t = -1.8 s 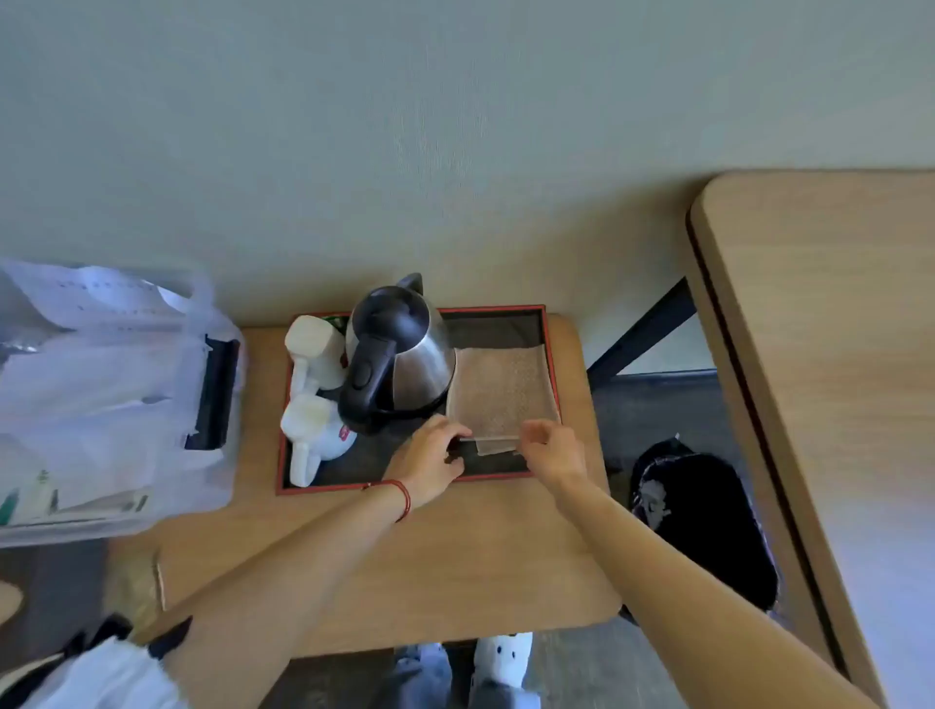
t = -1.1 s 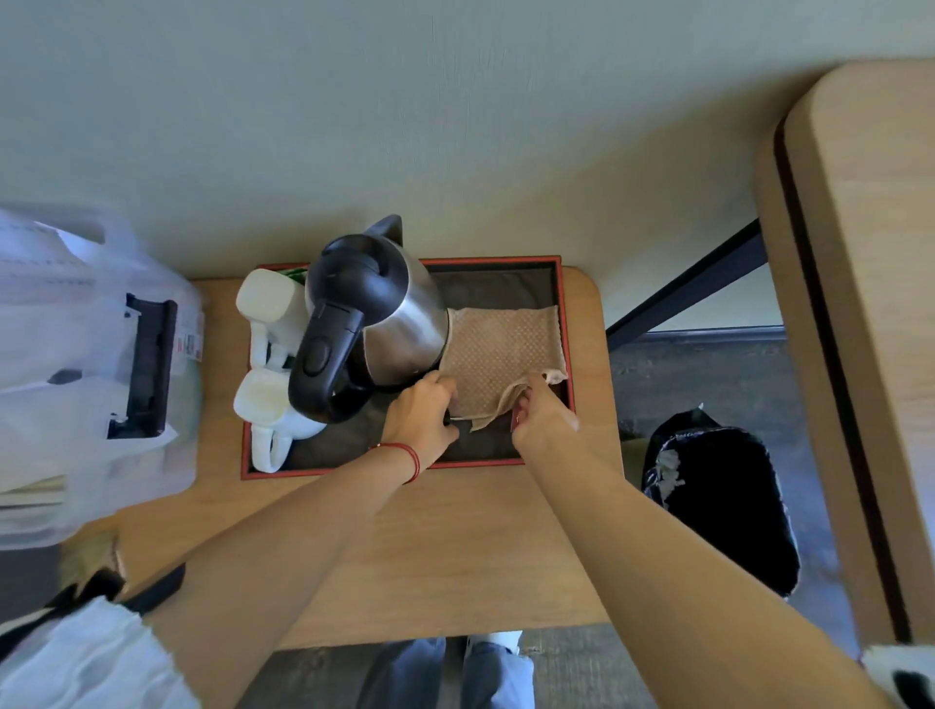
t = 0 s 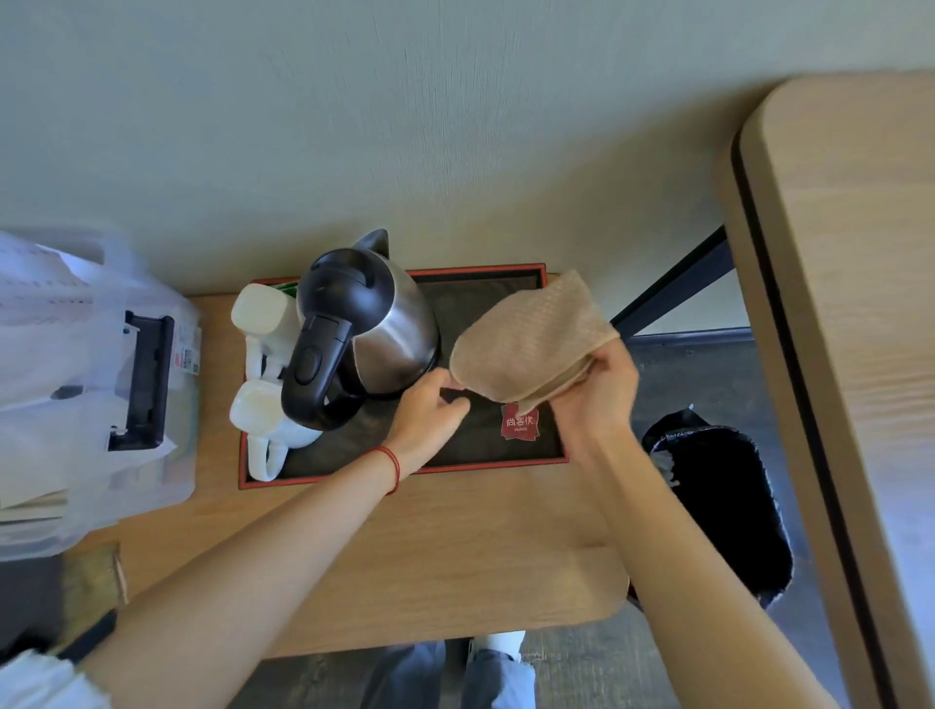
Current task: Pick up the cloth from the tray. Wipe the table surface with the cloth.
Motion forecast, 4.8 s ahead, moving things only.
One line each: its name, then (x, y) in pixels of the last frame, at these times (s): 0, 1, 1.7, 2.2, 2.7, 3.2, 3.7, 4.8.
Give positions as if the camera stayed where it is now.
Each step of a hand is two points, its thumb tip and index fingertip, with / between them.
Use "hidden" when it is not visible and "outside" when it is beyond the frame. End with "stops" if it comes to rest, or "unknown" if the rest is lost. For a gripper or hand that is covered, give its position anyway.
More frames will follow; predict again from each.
beige cloth: (532, 344) hidden hidden outside outside outside outside outside

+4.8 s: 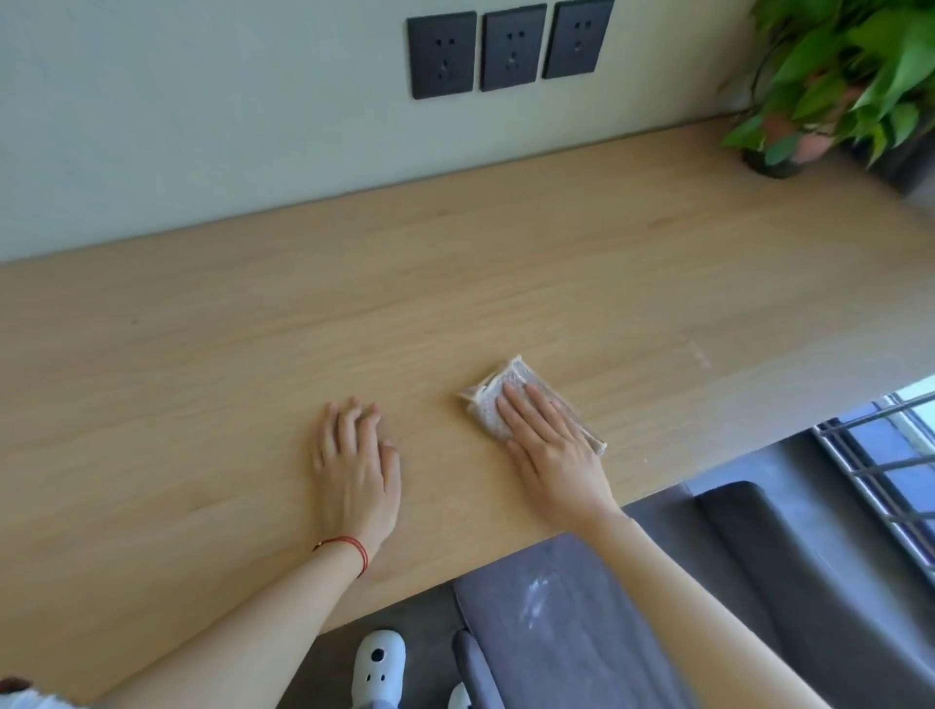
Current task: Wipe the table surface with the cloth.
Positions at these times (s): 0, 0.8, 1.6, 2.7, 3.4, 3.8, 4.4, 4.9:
beige cloth: (527, 411) (668, 391) (695, 376) (552, 364) (498, 343) (567, 279) (677, 366) (681, 401)
left hand: (381, 438)/(375, 421) (398, 422)/(390, 392) (450, 410)/(435, 367) (486, 414)/(453, 388) (489, 413)/(452, 391) (480, 413)/(454, 385) (485, 417)/(456, 383) (424, 417)/(426, 378)
right hand: (513, 440)/(503, 398) (648, 406)/(649, 370) (670, 380)/(677, 350) (528, 384)/(521, 349) (475, 366)/(464, 336) (532, 281)/(535, 259) (638, 364)/(648, 337) (654, 396)/(656, 370)

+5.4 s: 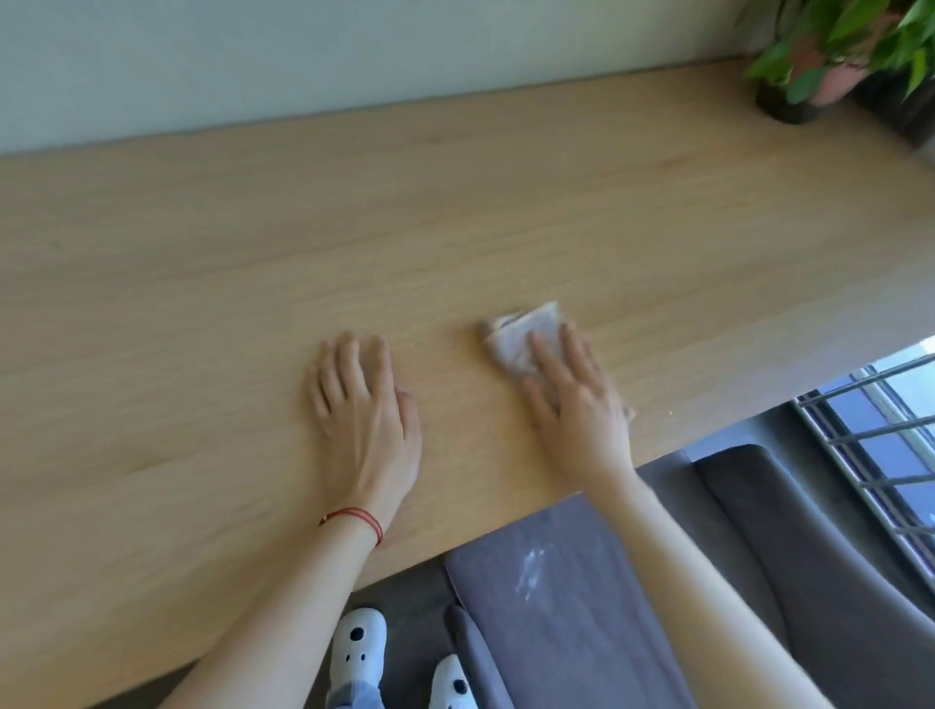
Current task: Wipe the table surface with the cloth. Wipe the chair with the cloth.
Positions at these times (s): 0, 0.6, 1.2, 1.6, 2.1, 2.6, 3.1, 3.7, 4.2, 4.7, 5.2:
beige cloth: (546, 357) (549, 306) (566, 481) (597, 509) (584, 645) (554, 582) (555, 588) (545, 606) (570, 617) (516, 610) (515, 594)
left hand: (392, 393)/(373, 347) (380, 388)/(336, 353) (371, 397)/(369, 352) (473, 503)/(500, 492) (490, 640)/(462, 613) stops
right hand: (527, 376)/(535, 333) (543, 330)/(524, 294) (553, 531)/(533, 475) (628, 534)/(603, 500) (593, 628)/(587, 629) (548, 592)/(520, 558) (549, 599)/(521, 566) (551, 622)/(518, 595) (567, 634)/(543, 594) (500, 631)/(481, 610) (512, 606)/(492, 587)

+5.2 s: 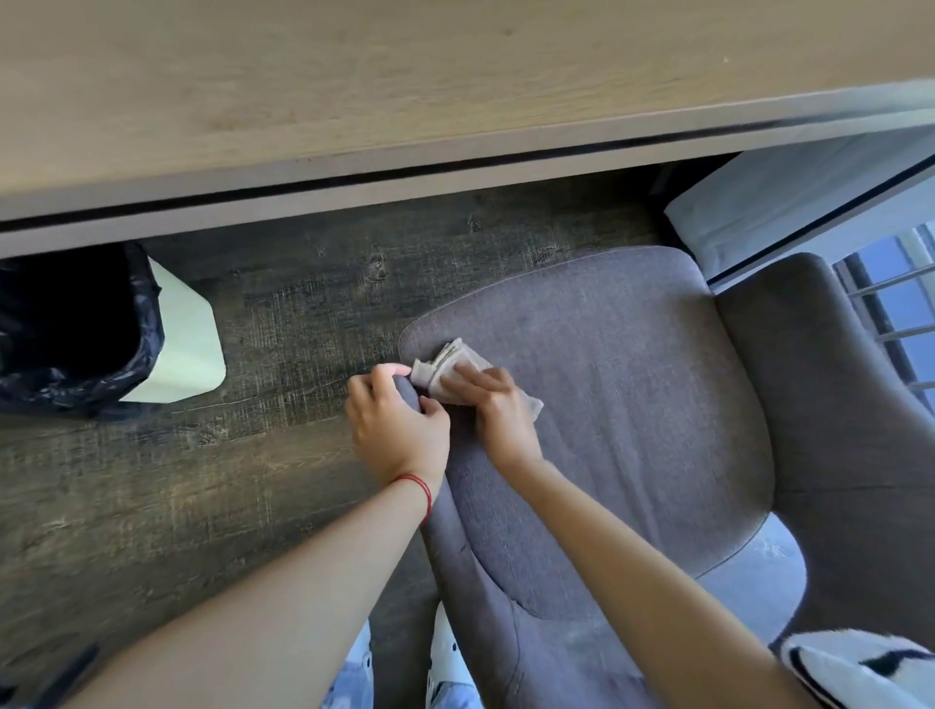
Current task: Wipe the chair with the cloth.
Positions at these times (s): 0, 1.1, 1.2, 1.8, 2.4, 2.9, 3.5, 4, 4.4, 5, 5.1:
beige cloth: (470, 380) (502, 424) (561, 456) outside outside outside outside outside outside outside outside
left hand: (423, 402)/(406, 376) (426, 419)/(397, 385) (435, 446)/(415, 420) outside outside outside outside outside outside outside outside
right hand: (465, 392)/(445, 370) (532, 413)/(520, 380) (588, 435)/(583, 403) unknown

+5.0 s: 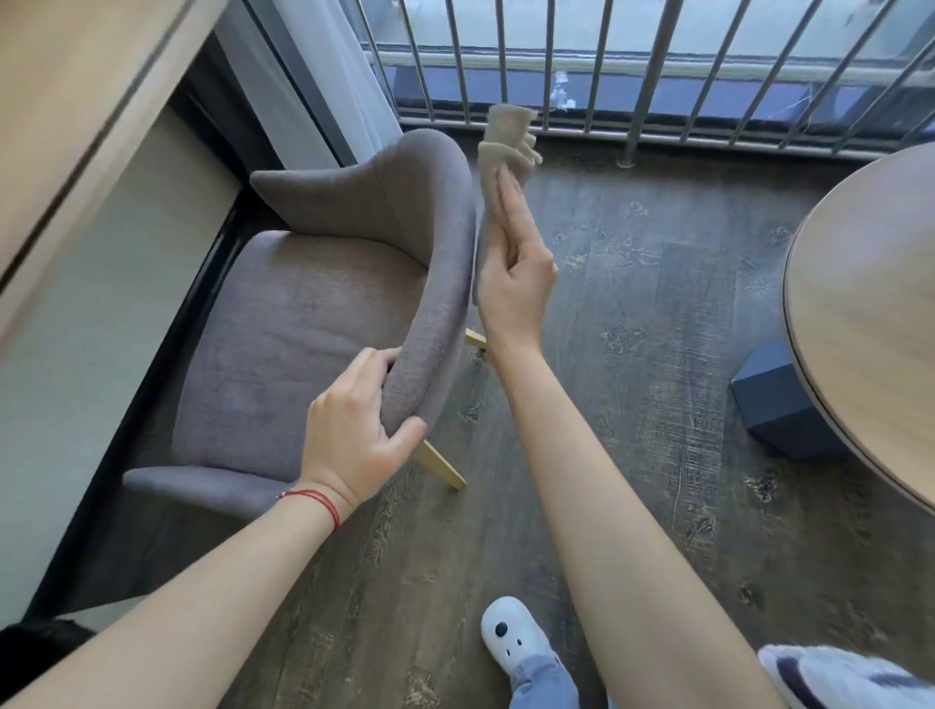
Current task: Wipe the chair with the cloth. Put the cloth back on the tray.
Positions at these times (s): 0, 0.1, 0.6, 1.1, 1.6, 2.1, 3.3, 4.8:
beige cloth: (503, 164) (470, 160) (493, 298) (462, 374) (346, 267) hidden hidden outside
left hand: (416, 409)/(410, 360) (416, 406)/(411, 360) (416, 406)/(409, 360) (415, 407)/(408, 358) (288, 334)/(323, 303) unknown
right hand: (490, 237)/(491, 192) (484, 223)/(474, 179) (497, 342)/(499, 296) (454, 412)/(457, 359) (385, 288)/(366, 235) unknown

